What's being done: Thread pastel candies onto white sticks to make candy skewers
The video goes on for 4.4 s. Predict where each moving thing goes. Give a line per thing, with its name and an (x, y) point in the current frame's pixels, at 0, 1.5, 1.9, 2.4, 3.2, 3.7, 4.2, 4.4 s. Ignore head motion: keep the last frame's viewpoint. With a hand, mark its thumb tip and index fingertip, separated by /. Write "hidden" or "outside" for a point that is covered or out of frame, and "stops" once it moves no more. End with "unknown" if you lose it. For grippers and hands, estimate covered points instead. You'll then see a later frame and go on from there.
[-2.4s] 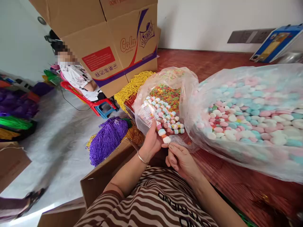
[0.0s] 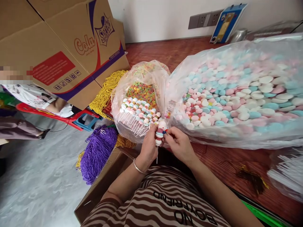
pastel candy skewer: (160, 135) (162, 132) (161, 134) (164, 131) (164, 129) (162, 130) (161, 132) (164, 130)
clear printed candy wrapper: (161, 127) (155, 124) (156, 124) (157, 123) (158, 120) (153, 122) (153, 123) (157, 121)
right hand: (165, 134)/(165, 140) (168, 143)/(164, 143) (167, 144)/(163, 146) (172, 140)/(169, 134) (169, 139)/(165, 142) (170, 140)/(168, 136) (168, 139)/(165, 146) (170, 141)/(167, 141)

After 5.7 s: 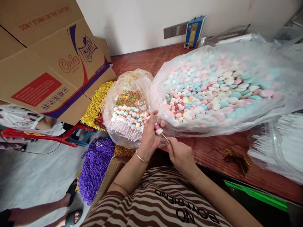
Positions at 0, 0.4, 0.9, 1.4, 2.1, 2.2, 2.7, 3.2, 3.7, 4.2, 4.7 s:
pastel candy skewer: (158, 129) (160, 123) (162, 122) (167, 122) (166, 121) (168, 122) (170, 124) (167, 123) (168, 123) (161, 120) (156, 127)
clear printed candy wrapper: (151, 119) (153, 115) (157, 114) (167, 108) (167, 107) (170, 108) (174, 110) (167, 108) (167, 110) (158, 116) (152, 124)
left hand: (152, 113)/(157, 113) (155, 117)/(163, 119) (159, 119)/(163, 121) (168, 121)/(168, 126) (166, 121)/(167, 128) (168, 122)/(168, 129) (170, 124)/(170, 121) (166, 120)/(167, 125) (166, 122)/(169, 125) (157, 118)/(163, 118) (149, 107)/(150, 107)
right hand: (166, 142)/(165, 144) (171, 138)/(169, 144) (172, 140)/(168, 138) (171, 129)/(169, 130) (173, 128)/(171, 129) (172, 129)/(170, 127) (172, 130)/(169, 131) (175, 129)/(173, 128) (174, 127)/(173, 131) (167, 139)/(168, 138) (171, 141)/(168, 136)

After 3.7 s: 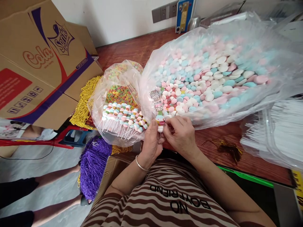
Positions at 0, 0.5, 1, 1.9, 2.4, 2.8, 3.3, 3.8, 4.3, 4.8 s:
pastel candy skewer: (160, 120) (153, 117) (148, 124) (147, 123) (149, 119) (147, 116) (156, 117) (169, 118) (171, 125) (177, 132)
clear printed candy wrapper: (158, 106) (150, 112) (144, 121) (146, 121) (147, 117) (145, 115) (154, 115) (169, 116) (170, 122) (176, 130)
left hand: (157, 119)/(161, 121) (149, 115)/(155, 114) (138, 104)/(140, 103) (142, 105)/(148, 106) (156, 120)/(161, 114) (161, 124)/(170, 124) (169, 129)/(168, 121) (178, 127)/(174, 127) (182, 142)/(179, 140) (184, 144)/(180, 144)
right hand: (167, 123)/(166, 127) (160, 136)/(161, 134) (164, 137)/(161, 133) (159, 134)/(158, 138) (162, 132)/(160, 136) (160, 132)/(155, 131) (173, 125)/(167, 129) (172, 130)/(170, 131) (182, 142)/(177, 148) (224, 141)/(221, 141)

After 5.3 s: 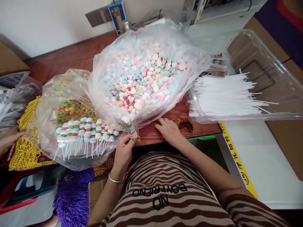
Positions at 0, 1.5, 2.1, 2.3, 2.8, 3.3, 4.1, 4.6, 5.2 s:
pastel candy skewer: (131, 129) (145, 122) (156, 134) (155, 131) (154, 124) (146, 118) (133, 129) (125, 128) (120, 141)
clear printed candy wrapper: (130, 127) (147, 118) (159, 132) (158, 128) (157, 121) (147, 115) (133, 128) (125, 119) (120, 139)
gold twist tie: hidden (137, 129) (144, 143) (143, 141) (144, 134) (142, 132) hidden hidden hidden
left hand: (137, 136)/(137, 136) (141, 130)/(143, 136) (145, 137)/(147, 143) (144, 136)/(145, 140) (147, 137)/(146, 133) (140, 130)/(141, 130) (124, 145)/(139, 158) (111, 162)/(136, 143) (99, 185)/(138, 150)
right hand: (157, 127)/(155, 127) (144, 135)/(146, 134) (147, 144)/(137, 135) (147, 140)/(143, 141) (150, 132)/(149, 136) (145, 134)/(145, 137) (141, 137)/(136, 139) (129, 140)/(131, 145) (126, 145)/(123, 148)

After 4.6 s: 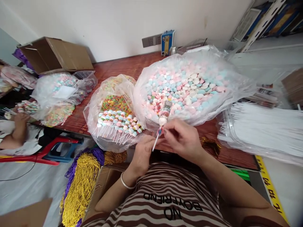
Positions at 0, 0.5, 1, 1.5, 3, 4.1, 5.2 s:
pastel candy skewer: (162, 123) (153, 133) hidden hidden hidden hidden hidden
clear printed candy wrapper: (164, 116) (154, 131) hidden hidden hidden hidden hidden
clear printed candy wrapper: hidden hidden hidden hidden (196, 122) (145, 132) (139, 135)
left hand: (146, 145)/(163, 140) (135, 156)/(165, 146) unknown
right hand: (163, 133)/(163, 138) (157, 137)/(155, 139) (125, 171)/(128, 170) (212, 155)/(203, 154) (192, 126)/(191, 126) (152, 135)/(154, 133) (143, 143)/(145, 140)

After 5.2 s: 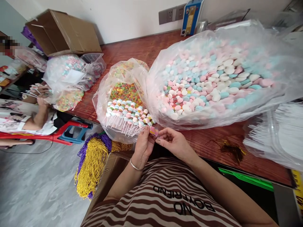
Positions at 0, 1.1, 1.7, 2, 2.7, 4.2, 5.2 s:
clear printed candy wrapper: (151, 131) (114, 132) (124, 126) (126, 126) (132, 127) (152, 121) (157, 120)
pastel candy skewer: hidden (137, 119) (143, 132) (145, 131) (148, 135) (161, 129) (162, 127)
left hand: (148, 125)/(150, 129) (106, 124)/(110, 130) (121, 120)/(123, 127) (125, 120)/(127, 127) (132, 122)/(132, 129) (154, 108)/(153, 109) (159, 113)/(166, 113)
right hand: (155, 141)/(158, 137) (140, 132)/(145, 141) (156, 144)/(160, 150) (160, 142)/(162, 145) (164, 143)/(162, 151) (172, 142)/(171, 143) (170, 137)/(171, 144)

